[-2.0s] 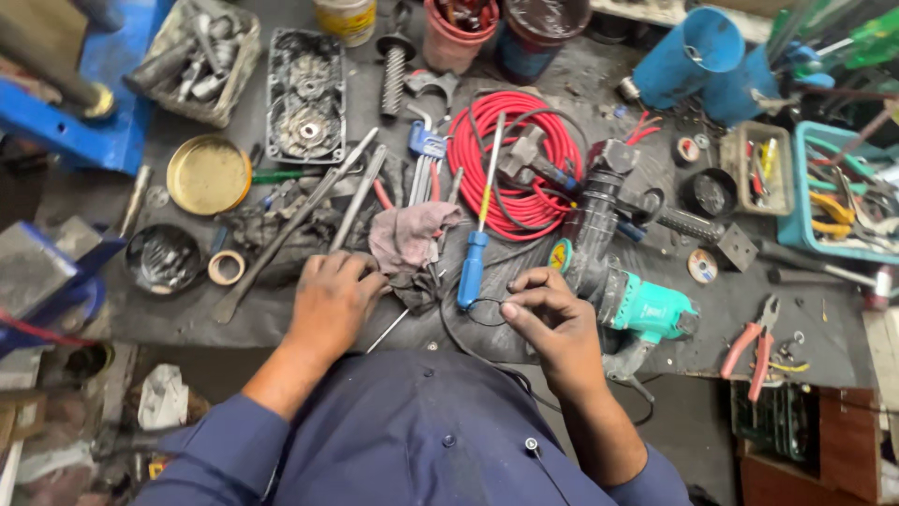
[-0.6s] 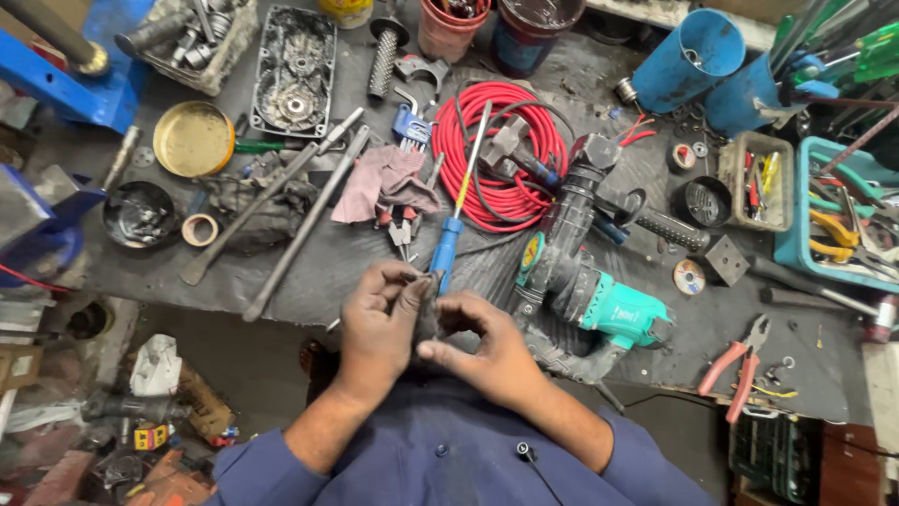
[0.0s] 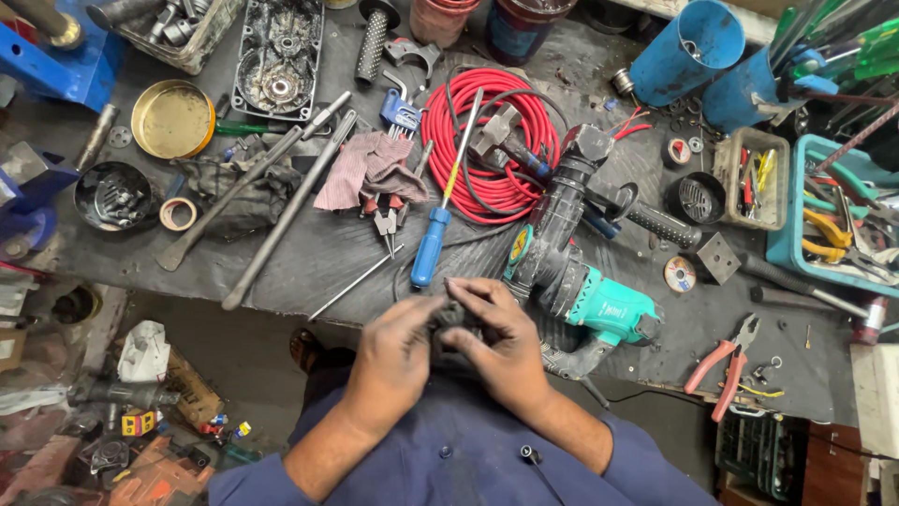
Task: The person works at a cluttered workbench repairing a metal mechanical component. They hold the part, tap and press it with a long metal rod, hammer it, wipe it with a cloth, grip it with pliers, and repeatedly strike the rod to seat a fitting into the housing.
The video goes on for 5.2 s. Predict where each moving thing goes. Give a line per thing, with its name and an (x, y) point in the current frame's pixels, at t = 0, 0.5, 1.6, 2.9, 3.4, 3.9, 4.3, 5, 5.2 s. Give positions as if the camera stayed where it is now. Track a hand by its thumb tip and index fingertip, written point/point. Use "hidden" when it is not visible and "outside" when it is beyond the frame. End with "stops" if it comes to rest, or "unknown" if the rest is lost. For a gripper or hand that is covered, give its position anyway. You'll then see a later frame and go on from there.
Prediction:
thin wire ring: hidden hidden hidden (365, 319) (213, 326) (119, 329) hidden hidden hidden
dark grey rag: (449, 323) (450, 316) (473, 243) (463, 232) stops
long pointed metal rod: (291, 209) (291, 209) (291, 209) (291, 209) (291, 209) (291, 209) (291, 209) (260, 195) (263, 191)
left hand: (422, 330)/(440, 300) (437, 324)/(439, 305) (455, 233)/(456, 203) (335, 323)/(344, 315) (196, 319)/(201, 321) (79, 318)/(87, 328) outside outside outside
right hand: (454, 335)/(456, 292) (484, 327)/(489, 321) (549, 301)/(559, 300) (399, 314)/(397, 315) (256, 329)/(258, 331) (164, 336)/(170, 331) (283, 265)/(286, 252) (264, 242)/(259, 222) (249, 295)/(239, 274)

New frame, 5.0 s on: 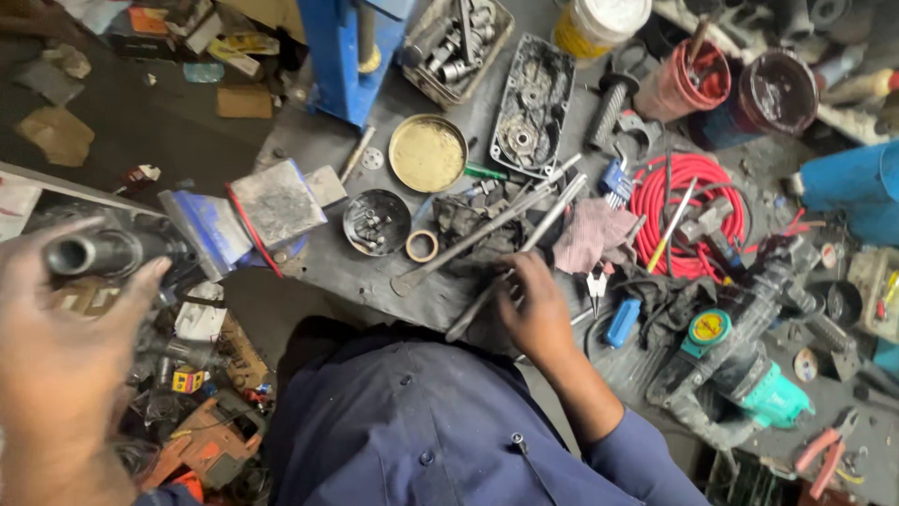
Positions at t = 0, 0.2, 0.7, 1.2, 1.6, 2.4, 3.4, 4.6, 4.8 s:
long pointed metal rod: (523, 253) (527, 250) (521, 265) (521, 265) (521, 265) (612, 239) hidden outside outside
left hand: (167, 265)/(100, 228) (166, 278)/(112, 226) (93, 296)/(96, 226) (76, 231)/(128, 203) (17, 228)/(127, 203) (191, 286)/(178, 219) (224, 271)/(204, 204) (159, 291)/(128, 190) (119, 290)/(120, 187)
right hand: (495, 287)/(496, 269) (464, 330)/(462, 310) (435, 460)/(446, 398) unknown

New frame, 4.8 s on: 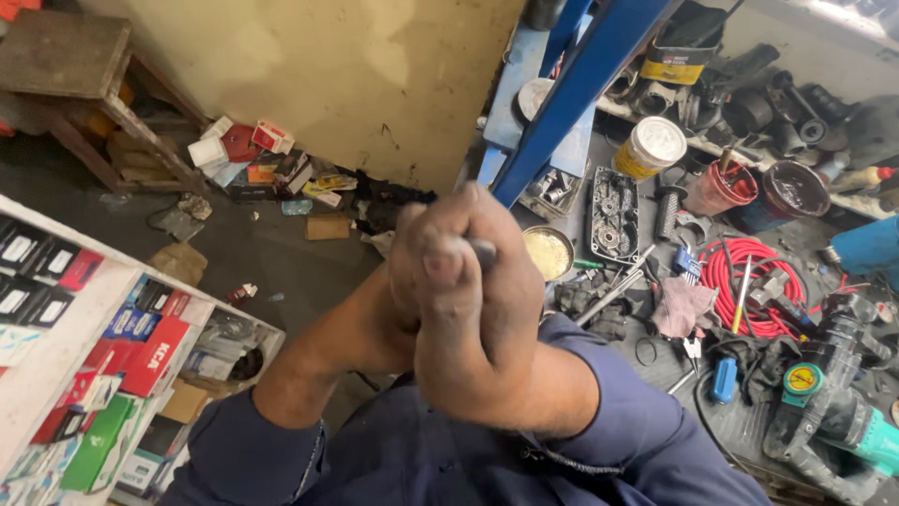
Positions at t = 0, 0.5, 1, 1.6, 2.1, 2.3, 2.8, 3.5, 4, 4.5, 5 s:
long pointed metal rod: (478, 254) (470, 282) (443, 278) (424, 289) (426, 344) (416, 355) (367, 318) (303, 390) (402, 271) (494, 190) (441, 240)
left hand: (463, 342)/(472, 281) (488, 309)/(487, 251) (461, 329)/(447, 278) (458, 296)/(454, 257) (456, 316)/(437, 276) (456, 314)/(437, 273) (444, 305)/(427, 261) (449, 316)/(435, 270) (492, 294)/(478, 243) (465, 276)/(465, 232) (454, 279)/(452, 253)
right hand: (446, 252)/(427, 278) (423, 300)/(450, 305) (416, 291)/(408, 283) (426, 310)/(419, 323) (441, 344)/(430, 345) (451, 330)/(414, 334) (374, 317)/(368, 320) (366, 355)/(407, 338) (335, 343)/(425, 322) (349, 263)/(448, 283) (355, 232)/(407, 261)

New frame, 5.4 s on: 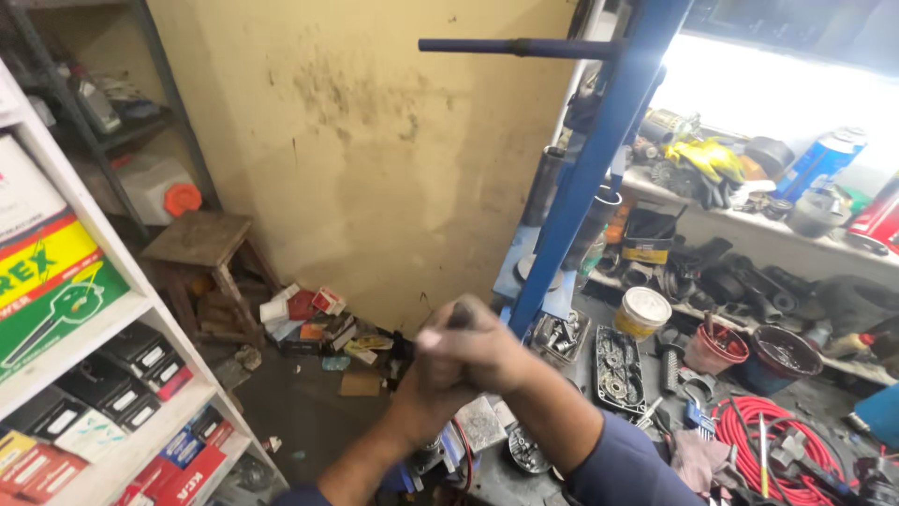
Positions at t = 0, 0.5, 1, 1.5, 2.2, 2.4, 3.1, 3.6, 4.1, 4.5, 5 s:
long pointed metal rod: (458, 323) (439, 359) (445, 358) (443, 350) (437, 339) (438, 358) (438, 385) (429, 379) (418, 380) (415, 369) (481, 429)
left hand: (477, 386)/(474, 365) (460, 402)/(456, 382) (464, 382)/(460, 366) (469, 358)/(448, 379) (480, 346)/(465, 376) (480, 360)/(464, 389) (477, 380)/(458, 403) (476, 388)/(469, 396) (463, 376)/(454, 397) (472, 367)/(466, 389) (418, 373)/(437, 395)
right hand: (425, 340)/(458, 355) (470, 327)/(457, 326) (415, 459)/(420, 416) (418, 465)/(421, 432) (410, 473)/(417, 435) (420, 472)/(422, 433) (420, 467)/(417, 436) (415, 474)/(419, 435) (407, 475)/(417, 426) (409, 478)/(417, 434) outside/(502, 463)

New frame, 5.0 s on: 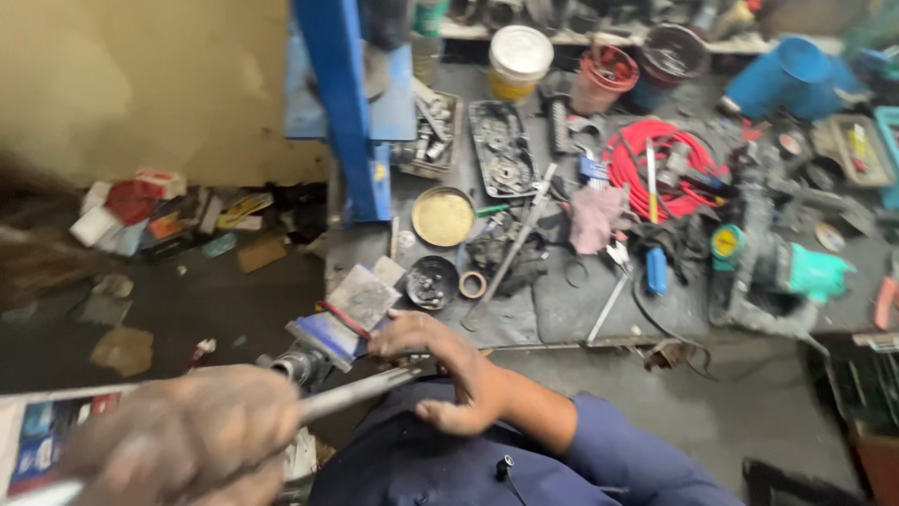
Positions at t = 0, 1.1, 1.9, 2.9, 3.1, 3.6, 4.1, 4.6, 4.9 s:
long pointed metal rod: (302, 408) (675, 222) (775, 210) (695, 224) (693, 232) (720, 235) (710, 230) (650, 210) (619, 196)
pink cloth: (597, 218) (617, 212) (607, 301) (561, 279) (585, 292) (591, 321) (545, 314) (552, 315) (527, 325)
left hand: (115, 414)/(191, 411) (603, 224)/(616, 180) (602, 326)/(591, 315) (562, 290)/(548, 273) (587, 295)/(577, 287) (602, 323)/(598, 320) (539, 310)/(535, 286) (543, 316)/(550, 294) (523, 315)/(512, 299)
right hand: (416, 411)/(387, 351) (627, 259)/(608, 282) (734, 227)/(708, 226) (681, 203)/(672, 196) (678, 209)/(669, 206) (703, 216)/(681, 231) (681, 218)/(676, 205) (600, 214)/(613, 177) (575, 254)/(573, 232)

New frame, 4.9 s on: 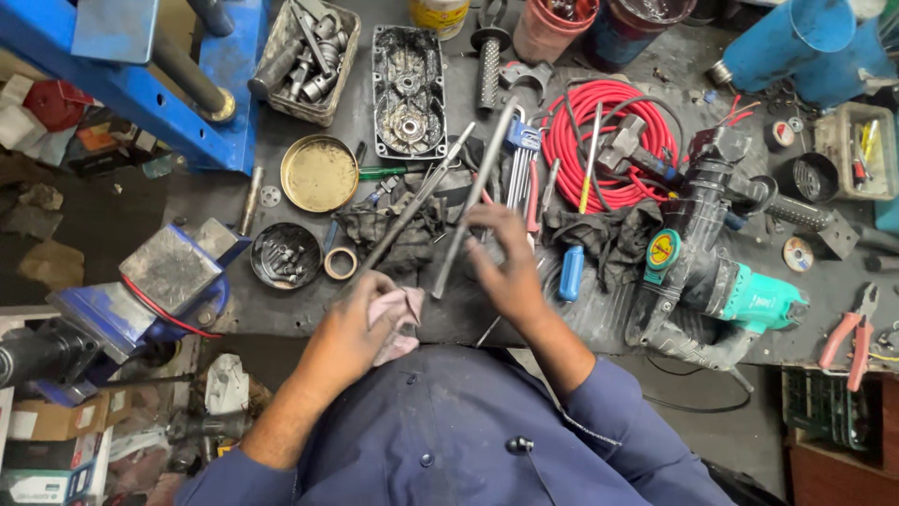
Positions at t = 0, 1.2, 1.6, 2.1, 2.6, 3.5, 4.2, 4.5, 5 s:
pink cloth: (396, 320) (532, 270) (509, 248) (463, 302) (407, 304) (436, 229) stops
greasy olive-black rag: (391, 233) (513, 309) (533, 254) (492, 298) (400, 262) hidden hidden hidden hidden
red-handled circlip pliers: (527, 214) (527, 214) (527, 214) (527, 214) (527, 214) (517, 205) (548, 221) (435, 295) (256, 447)
left hand: (395, 308)/(388, 286) (458, 305)/(511, 256) (507, 344)/(553, 279) (486, 313)/(493, 256) (433, 294)/(442, 265) (395, 344)/(395, 306) (43, 402)/outside (60, 399)/(58, 332) (46, 433)/(77, 387)
right hand: (469, 242)/(468, 215) (500, 292)/(544, 246) (533, 238)/(520, 227) (495, 280)/(460, 264) (664, 289)/(510, 260) (502, 221)/(517, 203) (584, 163)/(564, 162) (502, 286)/(470, 240) (345, 385)/(296, 379)

